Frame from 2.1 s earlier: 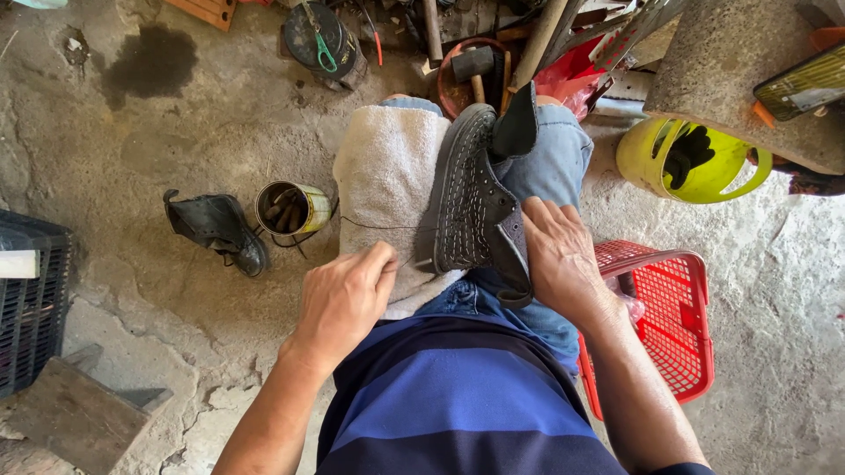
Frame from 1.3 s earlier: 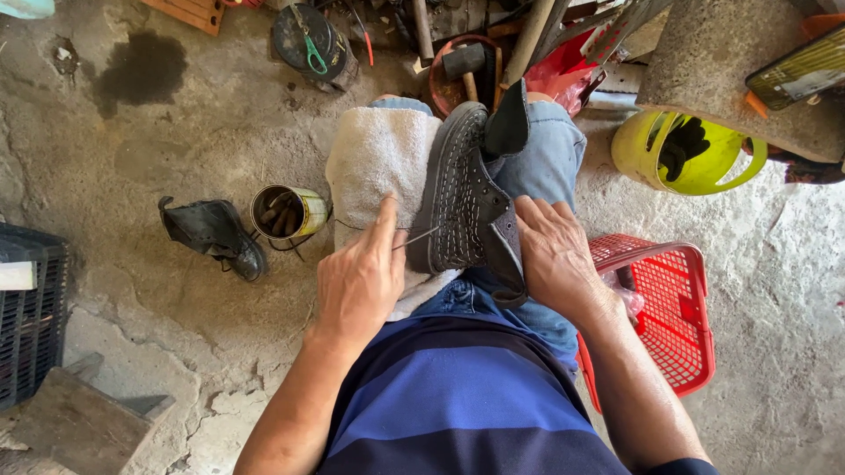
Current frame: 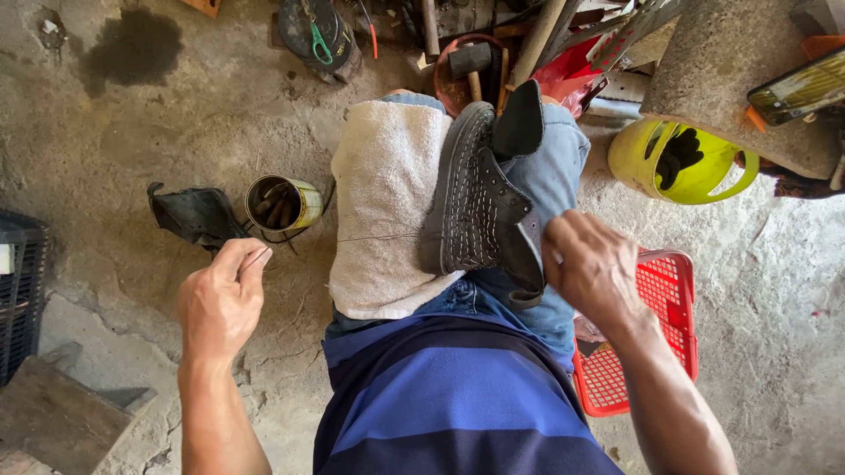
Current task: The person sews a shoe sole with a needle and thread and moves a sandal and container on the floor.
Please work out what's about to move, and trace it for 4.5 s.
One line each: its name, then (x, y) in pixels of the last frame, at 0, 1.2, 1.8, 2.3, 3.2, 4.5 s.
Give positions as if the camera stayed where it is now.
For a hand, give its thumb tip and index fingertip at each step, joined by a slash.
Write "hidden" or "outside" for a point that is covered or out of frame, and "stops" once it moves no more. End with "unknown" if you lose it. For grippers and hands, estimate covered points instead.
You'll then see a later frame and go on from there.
black leather boot with white stitching: (483, 198) (481, 196) (479, 197) (476, 197) (481, 190) (485, 147)
stitching awl needle: (253, 257) (421, 271) (384, 262) (424, 262) (424, 261) (419, 233)
dark sewing thread: (376, 237) (361, 247) (421, 240) (409, 229) (412, 227) (395, 213)
left hand: (259, 254)/(263, 252) (436, 271)/(442, 272) (415, 252)/(401, 278) (450, 263)/(411, 275) (447, 253)/(417, 269) (398, 272)/(415, 243)
right hand: (553, 230)/(555, 246) (531, 245)/(534, 245) (537, 243)/(541, 237) (591, 212)/(573, 247) (604, 169)/(594, 195) (440, 219)/(478, 198)

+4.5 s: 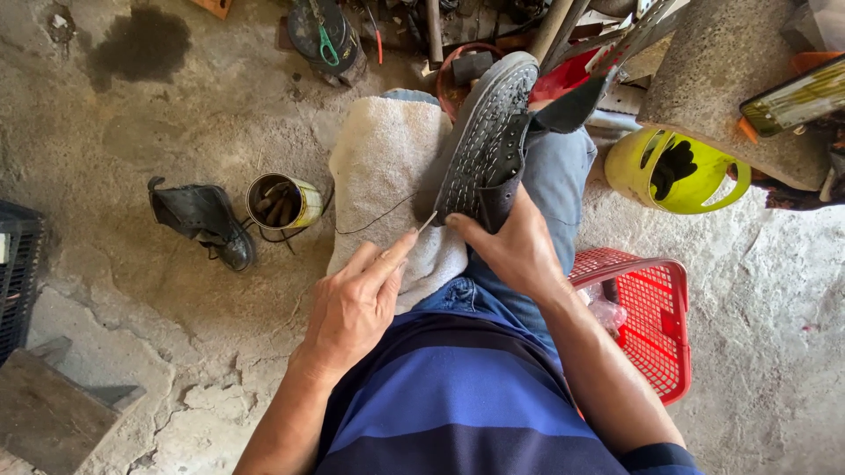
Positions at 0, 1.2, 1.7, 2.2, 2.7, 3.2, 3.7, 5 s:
black leather boot with white stitching: (488, 145) (484, 150) (482, 143) (486, 135) (447, 186) (441, 185) (458, 189) (474, 189)
stitching awl needle: (422, 227) (430, 219) (438, 216) (408, 222) (375, 228) (379, 232) (399, 226) (413, 233)
dark sewing thread: (374, 220) (374, 220) (374, 220) (374, 220) (511, 221) (365, 209) hidden (397, 208)
left hand: (401, 265)/(419, 236) (400, 256)/(427, 223) (422, 245)/(435, 220) (421, 227)/(445, 210) (351, 247)/(371, 220) (342, 242)/(376, 235) (378, 238)/(393, 234) (410, 245)/(396, 246)
right hand: (443, 215)/(481, 195) (443, 228)/(478, 204) (451, 225)/(481, 205) (450, 220)/(484, 196) (644, 196)/(650, 187) (474, 236)/(488, 236) (468, 224)/(462, 219) (478, 216)/(477, 195)

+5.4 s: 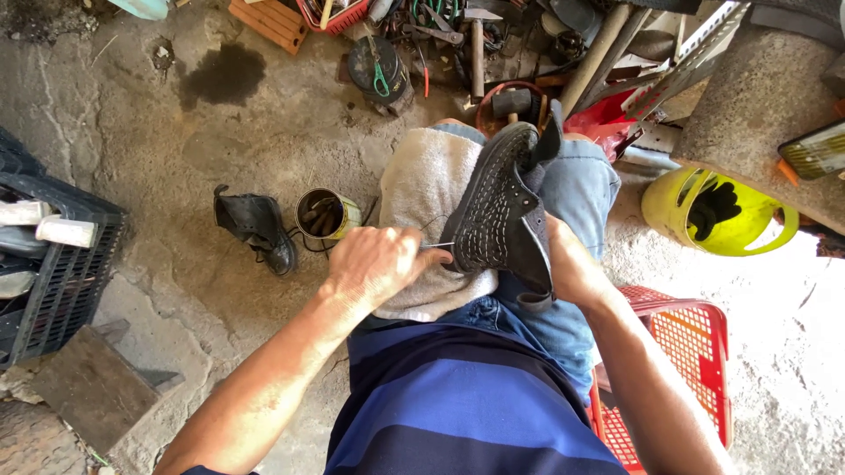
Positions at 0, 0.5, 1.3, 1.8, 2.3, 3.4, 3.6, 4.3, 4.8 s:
black leather boot with white stitching: (504, 211) (506, 210) (507, 207) (503, 205) (503, 206) (511, 205) (515, 204) (527, 206) (530, 210)
stitching awl needle: (436, 245) (445, 247) (461, 249) (410, 250) (382, 258) (386, 271) (430, 267) (383, 275) (336, 265)
dark sewing thread: (429, 224) (423, 231) (465, 252) (427, 221) (421, 227) (413, 234) (419, 239) (455, 259) (419, 246)
left hand: (447, 254)/(403, 256) (436, 271)/(389, 256) (456, 246)/(460, 241) (429, 240)/(436, 240) (409, 254)/(413, 231) (407, 268)/(374, 299) (440, 263)/(410, 287) (412, 285)/(411, 303) (367, 248)/(371, 219)
right hand: (502, 236)/(502, 212) (503, 231)/(508, 202) (508, 230)/(520, 190) (530, 225)/(542, 191) (535, 222)/(546, 194) (550, 207)/(557, 195) (561, 215)/(567, 206) (583, 204)/(597, 216) (608, 224)/(610, 201)

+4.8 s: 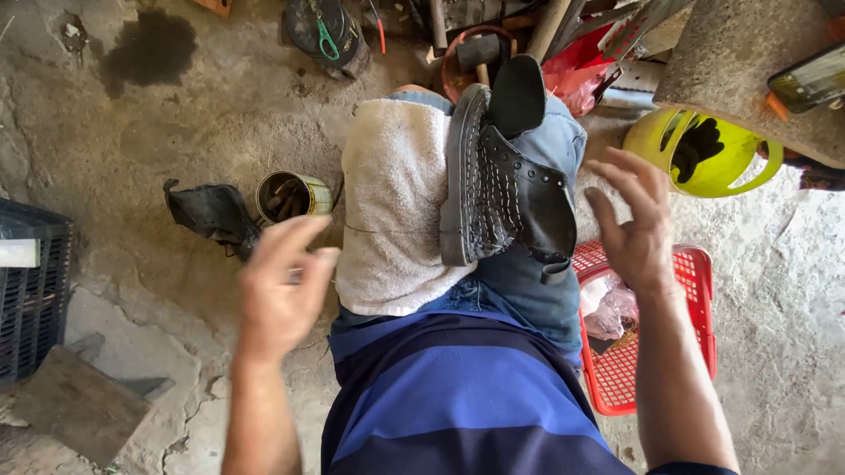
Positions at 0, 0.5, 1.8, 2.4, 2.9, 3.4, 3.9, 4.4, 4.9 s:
black leather boot with white stitching: (504, 182) (505, 178) (477, 173) (479, 177) (478, 157) (469, 162) (465, 153) (464, 152) (470, 143)
stitching awl needle: (294, 274) (434, 278) (383, 269) (345, 253) (407, 227) (409, 218) (396, 204) (401, 204) (427, 206)
dark sewing thread: (389, 232) (375, 243) (368, 237) (367, 220) (367, 205) stops
left hand: (327, 250)/(327, 218) (444, 275)/(461, 268) (412, 255)/(426, 247) (380, 240)/(380, 219) (382, 271)/(399, 241) (381, 253)/(407, 229) (364, 242)/(393, 217) (371, 236)/(400, 207) (408, 225)/(427, 206)
right hand: (589, 189)/(589, 165) (581, 202)/(580, 221) (472, 248)/(504, 249) (437, 260)/(463, 230) (439, 227)/(474, 193) (435, 232)/(458, 200) (429, 219)/(453, 187) (426, 220)/(439, 194) (438, 205)/(449, 185)

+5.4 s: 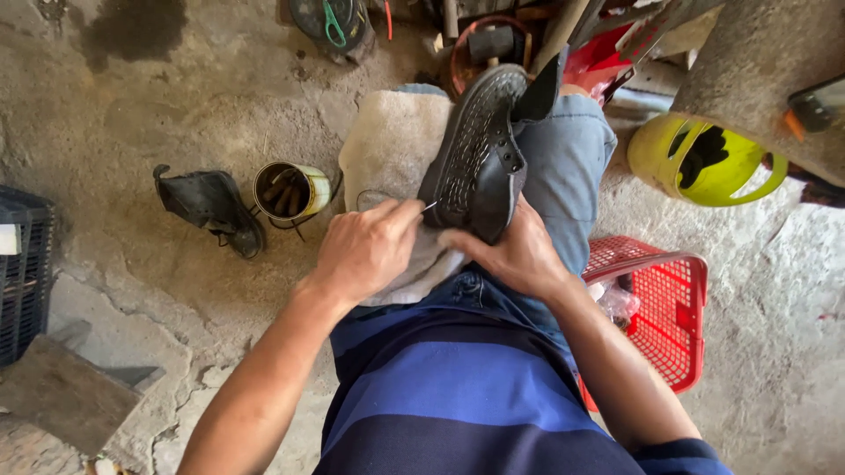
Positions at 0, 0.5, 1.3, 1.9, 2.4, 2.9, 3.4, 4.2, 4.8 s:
black leather boot with white stitching: (483, 153) (445, 217) (420, 243) (448, 222) (457, 221) (460, 211) (465, 216) (485, 210) (490, 204)
stitching awl needle: (428, 207) (378, 245) (387, 246) (409, 242) (413, 242) (413, 238) (415, 252) (370, 280) (393, 266)
dark sewing thread: (372, 197) (486, 216) (346, 217) (366, 211) (372, 210) (373, 211) (374, 219) (364, 228) (364, 228)
left hand: (415, 225)/(422, 221) (362, 261)/(376, 241) (370, 255)/(390, 249) (392, 257)/(407, 253) (400, 253)/(404, 255) (399, 253)/(410, 247) (410, 263)/(396, 265) (410, 271)/(401, 290) (425, 256)/(425, 255)
right hand: (444, 242)/(467, 202) (633, 191)/(635, 184) (486, 228)/(483, 239) (510, 202)/(508, 196) (476, 214)/(474, 217) (492, 228)/(500, 229) (493, 232)/(509, 230) (580, 195)/(604, 211) (491, 288)/(518, 244)

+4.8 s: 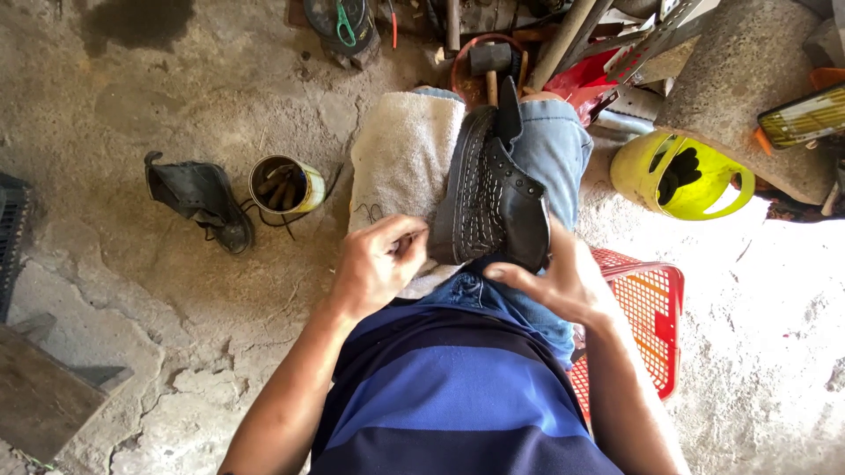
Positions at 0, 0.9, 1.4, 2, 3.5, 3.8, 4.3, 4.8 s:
black leather boot with white stitching: (494, 191) (495, 187) (504, 190) (504, 190) (489, 169) (487, 162) stops
stitching awl needle: (399, 245) (431, 255) (197, 276) (428, 278) (413, 259) (388, 232) (423, 210) (428, 204)
dark sewing thread: (370, 211) (372, 213) (390, 244) (371, 241) (377, 183) stops
left hand: (431, 237)/(431, 235) (419, 255)/(420, 244) (227, 254)/(237, 277) (437, 280)/(453, 270) (445, 251)/(443, 233) (413, 224)/(415, 214) (401, 251)/(417, 217) (401, 240)/(423, 214)
right hand: (493, 272)/(518, 232) (554, 220)/(541, 203) (654, 166)/(649, 169) (569, 232)/(565, 243) (487, 226)/(507, 224) (449, 224)/(468, 208) (444, 215)/(479, 177) (452, 209)/(492, 169)

